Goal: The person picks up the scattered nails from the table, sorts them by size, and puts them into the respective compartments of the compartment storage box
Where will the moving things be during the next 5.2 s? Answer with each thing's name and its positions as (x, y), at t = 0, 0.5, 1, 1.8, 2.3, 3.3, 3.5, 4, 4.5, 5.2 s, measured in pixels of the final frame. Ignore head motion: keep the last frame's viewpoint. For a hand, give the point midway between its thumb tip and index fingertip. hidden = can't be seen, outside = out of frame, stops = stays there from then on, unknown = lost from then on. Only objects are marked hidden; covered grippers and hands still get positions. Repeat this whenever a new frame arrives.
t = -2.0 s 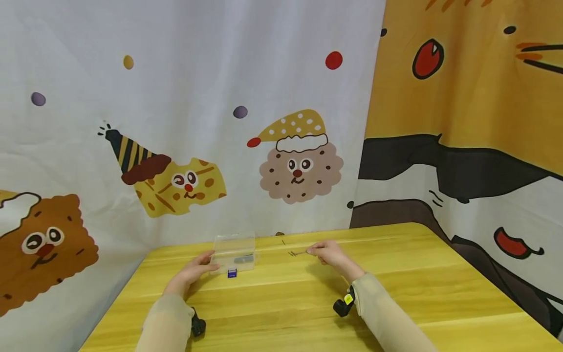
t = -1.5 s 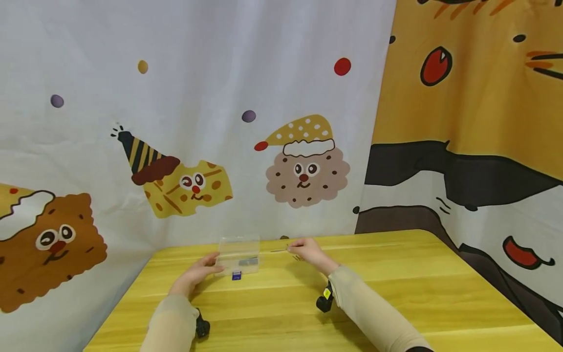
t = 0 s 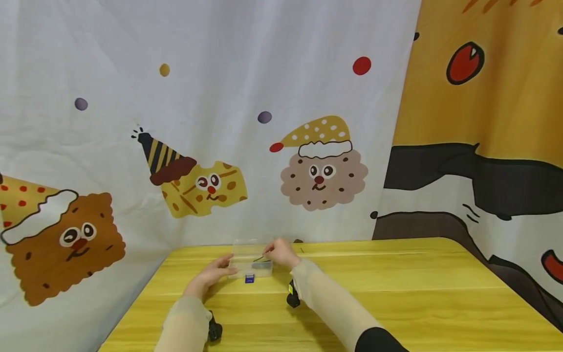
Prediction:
short metal nail: hidden hidden hidden hidden hidden (315, 264) (315, 264) (316, 263) (316, 259) (316, 242)
right hand: (265, 257) (264, 256) (275, 250) (301, 247) (316, 258) (316, 264) (316, 264) (317, 264) (319, 260) (318, 242)

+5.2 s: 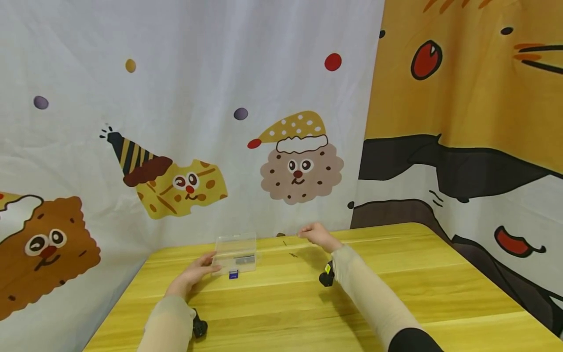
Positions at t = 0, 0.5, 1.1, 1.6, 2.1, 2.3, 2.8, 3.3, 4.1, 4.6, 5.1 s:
short metal nail: (297, 235) (294, 235) (285, 238) (275, 239) (266, 242) (263, 244) (256, 252) (253, 256) (252, 262) hidden hidden
right hand: (299, 235) (296, 237) (285, 239) (275, 240) (267, 242) (265, 245) (258, 252) (254, 256) (253, 260) (270, 246) (292, 245)

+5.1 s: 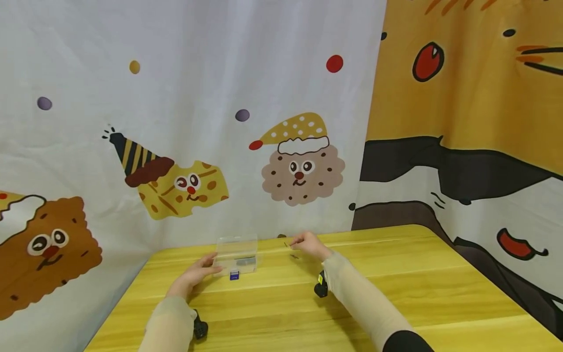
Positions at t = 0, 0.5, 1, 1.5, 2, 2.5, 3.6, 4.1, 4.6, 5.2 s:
short metal nail: (295, 257) (295, 257) (293, 257) (292, 257) (294, 258) (293, 257) (290, 236) (288, 235) (275, 242) (257, 251)
right hand: (292, 247) (296, 256) (294, 259) (294, 259) (295, 259) (295, 258) (291, 238) (288, 235) (275, 243) (258, 253)

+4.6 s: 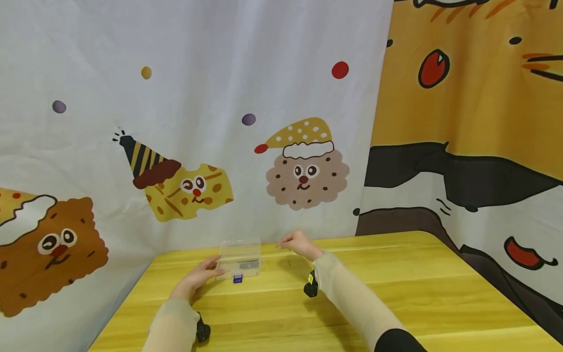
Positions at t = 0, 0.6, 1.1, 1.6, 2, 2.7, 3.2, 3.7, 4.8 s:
short metal nail: (279, 245) (261, 254) (255, 260) (252, 264) (253, 264) hidden hidden hidden hidden
right hand: (279, 247) (261, 256) (256, 262) (254, 267) (255, 264) (278, 253) (290, 260) stops

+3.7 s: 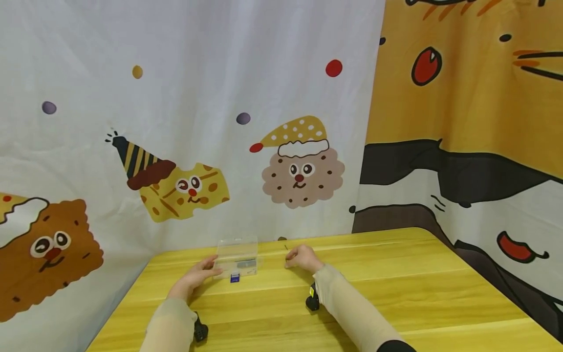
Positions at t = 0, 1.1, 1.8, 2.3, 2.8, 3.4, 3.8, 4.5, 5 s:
short metal nail: (286, 262) (287, 261) (287, 259) (287, 246) (287, 239) (277, 242) (267, 252) (256, 258) (253, 263)
right hand: (286, 264) (287, 263) (288, 260) (289, 248) (288, 241) (279, 243) (269, 251) (257, 261) (253, 264)

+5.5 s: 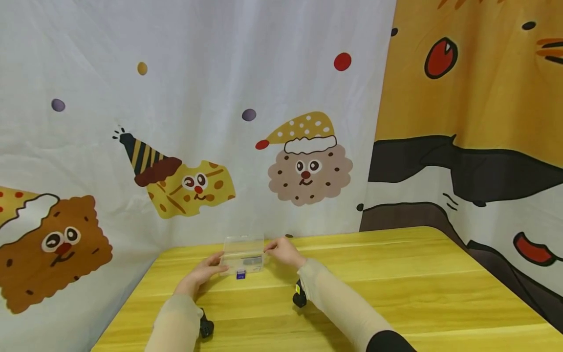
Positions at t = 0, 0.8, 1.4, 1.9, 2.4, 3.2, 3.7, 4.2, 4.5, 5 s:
short metal nail: (292, 245) (292, 245) (292, 245) (292, 243) (296, 245) (300, 252) (300, 252) (302, 253) (302, 250) (302, 239)
right hand: (266, 253) (293, 240) (295, 244) (295, 244) (299, 248) (304, 252) (304, 254) (303, 255) (304, 250) (303, 241)

